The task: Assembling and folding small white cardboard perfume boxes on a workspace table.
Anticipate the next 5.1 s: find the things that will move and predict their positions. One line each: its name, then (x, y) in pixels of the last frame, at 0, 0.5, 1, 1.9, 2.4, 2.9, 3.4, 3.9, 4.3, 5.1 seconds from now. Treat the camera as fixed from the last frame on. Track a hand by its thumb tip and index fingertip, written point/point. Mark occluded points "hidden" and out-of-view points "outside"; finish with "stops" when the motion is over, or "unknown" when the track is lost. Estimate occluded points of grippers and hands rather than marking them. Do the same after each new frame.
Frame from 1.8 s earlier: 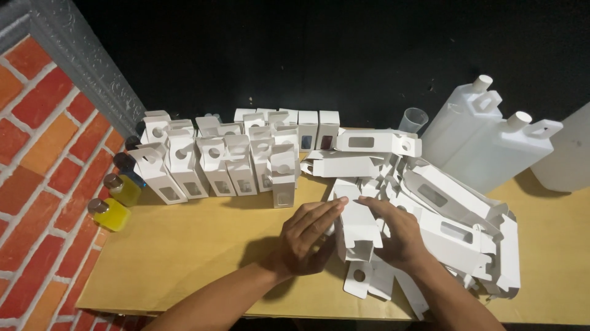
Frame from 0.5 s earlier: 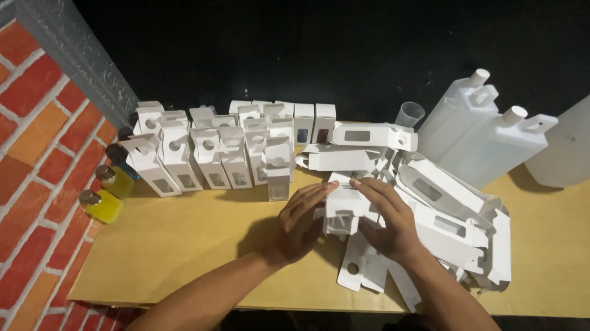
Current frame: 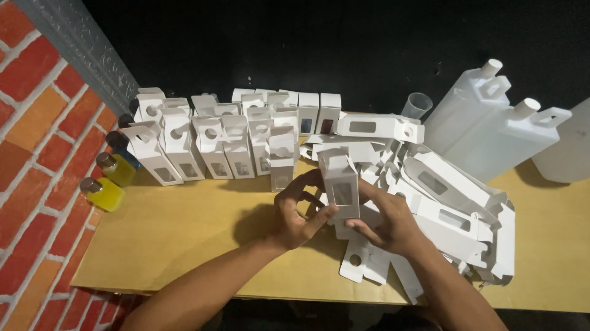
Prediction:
white cardboard perfume box with window: (340, 187) (343, 202) (346, 202) (355, 201) (352, 202) (353, 206) (349, 207) (356, 192) (367, 188) (355, 191)
left hand: (341, 211)/(326, 174) (332, 199)/(318, 163) (333, 207)/(329, 159) (333, 213)/(345, 176) (321, 209)/(348, 185) (348, 231)/(347, 180) (340, 225)/(348, 173) (340, 229)/(348, 173) (349, 224)/(328, 170) (327, 199)/(317, 170)
right hand: (346, 219)/(349, 175) (367, 211)/(348, 179) (361, 208)/(352, 173) (389, 198)/(365, 162) (376, 197)/(366, 166) (367, 206)/(361, 163) (362, 214)/(358, 165) (362, 204)/(370, 155) (368, 205)/(380, 171) (410, 192)/(387, 164)

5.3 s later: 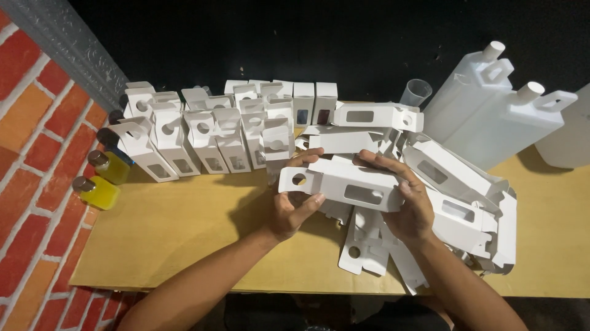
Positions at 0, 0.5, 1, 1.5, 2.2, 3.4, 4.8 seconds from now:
left hand: (322, 194)/(313, 161) (316, 198)/(293, 145) (329, 199)/(312, 154) (329, 191)/(317, 167) (326, 189)/(316, 175) (322, 197)/(304, 168) (333, 207)/(300, 166)
right hand: (403, 185)/(378, 159) (425, 197)/(390, 142) (390, 187)/(395, 156) (401, 187)/(390, 158) (427, 173)/(375, 161) (400, 193)/(395, 167) (418, 182)/(388, 154)

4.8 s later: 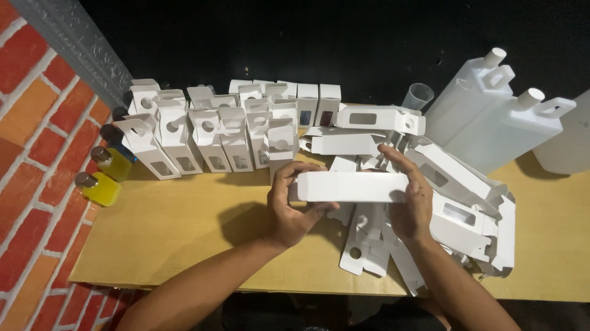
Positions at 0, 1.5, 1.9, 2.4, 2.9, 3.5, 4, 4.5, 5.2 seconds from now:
white cardboard perfume box with window: (354, 187) (367, 187) (365, 184) (369, 191) (366, 196) (374, 177) (360, 177) (334, 184) (339, 199)
left hand: (337, 207)/(305, 166) (343, 208)/(336, 182) (331, 192)/(321, 172) (333, 190)/(331, 179) (317, 185)/(333, 181) (319, 182)/(324, 158) (333, 198)/(314, 155) (333, 190)/(322, 156) (347, 227)/(327, 180)
right hand: (422, 184)/(391, 156) (432, 173)/(397, 152) (420, 186)/(406, 142) (427, 204)/(404, 153) (418, 213)/(399, 175) (435, 182)/(417, 152) (408, 190)/(409, 163) (353, 221)/(366, 199) (344, 216)/(354, 207)

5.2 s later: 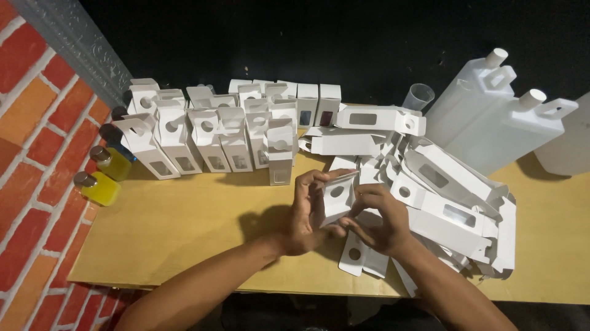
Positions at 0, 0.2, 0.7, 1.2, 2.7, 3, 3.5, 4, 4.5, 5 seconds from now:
white cardboard perfume box with window: (337, 200) (341, 203) (347, 211) (344, 214) (347, 222) (345, 222) (343, 218) (343, 216) (340, 213) (339, 212)
left hand: (345, 228)/(325, 181) (353, 231)/(337, 181) (362, 239)/(346, 179) (357, 241)/(351, 188) (354, 249)/(354, 207) (355, 253)/(351, 206) (353, 243)/(347, 202) (353, 245)/(351, 203) (351, 244)/(343, 201) (352, 240)/(340, 196)
right hand: (343, 216)/(353, 208) (353, 217)/(363, 196) (348, 228)/(349, 208) (338, 230)/(351, 225) (343, 246)/(349, 226) (342, 250)/(350, 226) (337, 247)/(345, 216) (336, 239)/(344, 218) (340, 239)/(342, 219) (343, 236)/(343, 219)

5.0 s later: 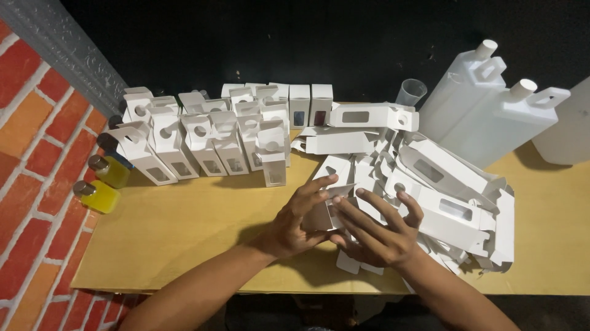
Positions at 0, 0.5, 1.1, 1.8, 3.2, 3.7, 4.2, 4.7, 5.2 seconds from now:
white cardboard perfume box with window: (330, 211) (329, 216) (334, 213) (332, 216) (317, 209) (321, 207) (341, 190) (345, 194) (345, 194)
left hand: (345, 238)/(329, 194) (342, 239)/(337, 213) (341, 235)/(320, 219) (335, 235)/(315, 221) (335, 237)/(294, 213) (326, 229)/(291, 206) (315, 206)/(290, 167) (314, 210)/(298, 192) (322, 204)/(288, 180)
right hand: (335, 234)/(334, 217) (342, 235)/(342, 219) (341, 229)/(343, 215) (344, 230)/(344, 212) (328, 256)/(351, 171) (335, 223)/(336, 187) (358, 214)/(377, 178) (364, 217)/(389, 182) (362, 213)/(391, 178)

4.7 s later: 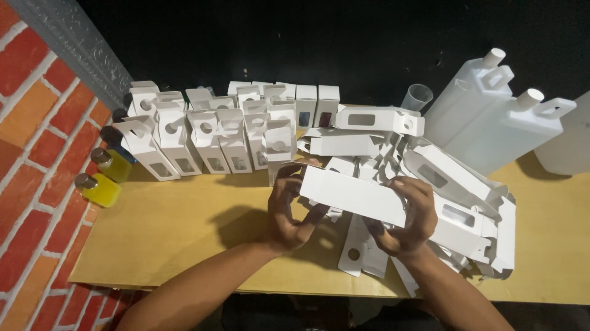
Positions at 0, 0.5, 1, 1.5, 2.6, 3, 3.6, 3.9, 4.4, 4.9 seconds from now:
white cardboard perfume box with window: (353, 196) (354, 196) (351, 190) (344, 195) (344, 209) (346, 214) (338, 197) stops
left hand: (322, 211)/(306, 193) (331, 205)/(298, 180) (324, 198)/(294, 164) (316, 206)/(288, 170) (347, 230)/(333, 193) (341, 236)/(335, 191) (328, 219)/(302, 156) (325, 208)/(314, 161) (324, 203)/(319, 162) (326, 203)/(322, 162)
right hand: (371, 219)/(398, 186) (369, 216)/(400, 182) (377, 215)/(387, 177) (360, 229)/(372, 196) (344, 227)/(366, 204) (339, 223)/(362, 198) (351, 254)/(358, 183) (364, 263)/(357, 180) (359, 267)/(355, 182) (356, 263)/(355, 186)

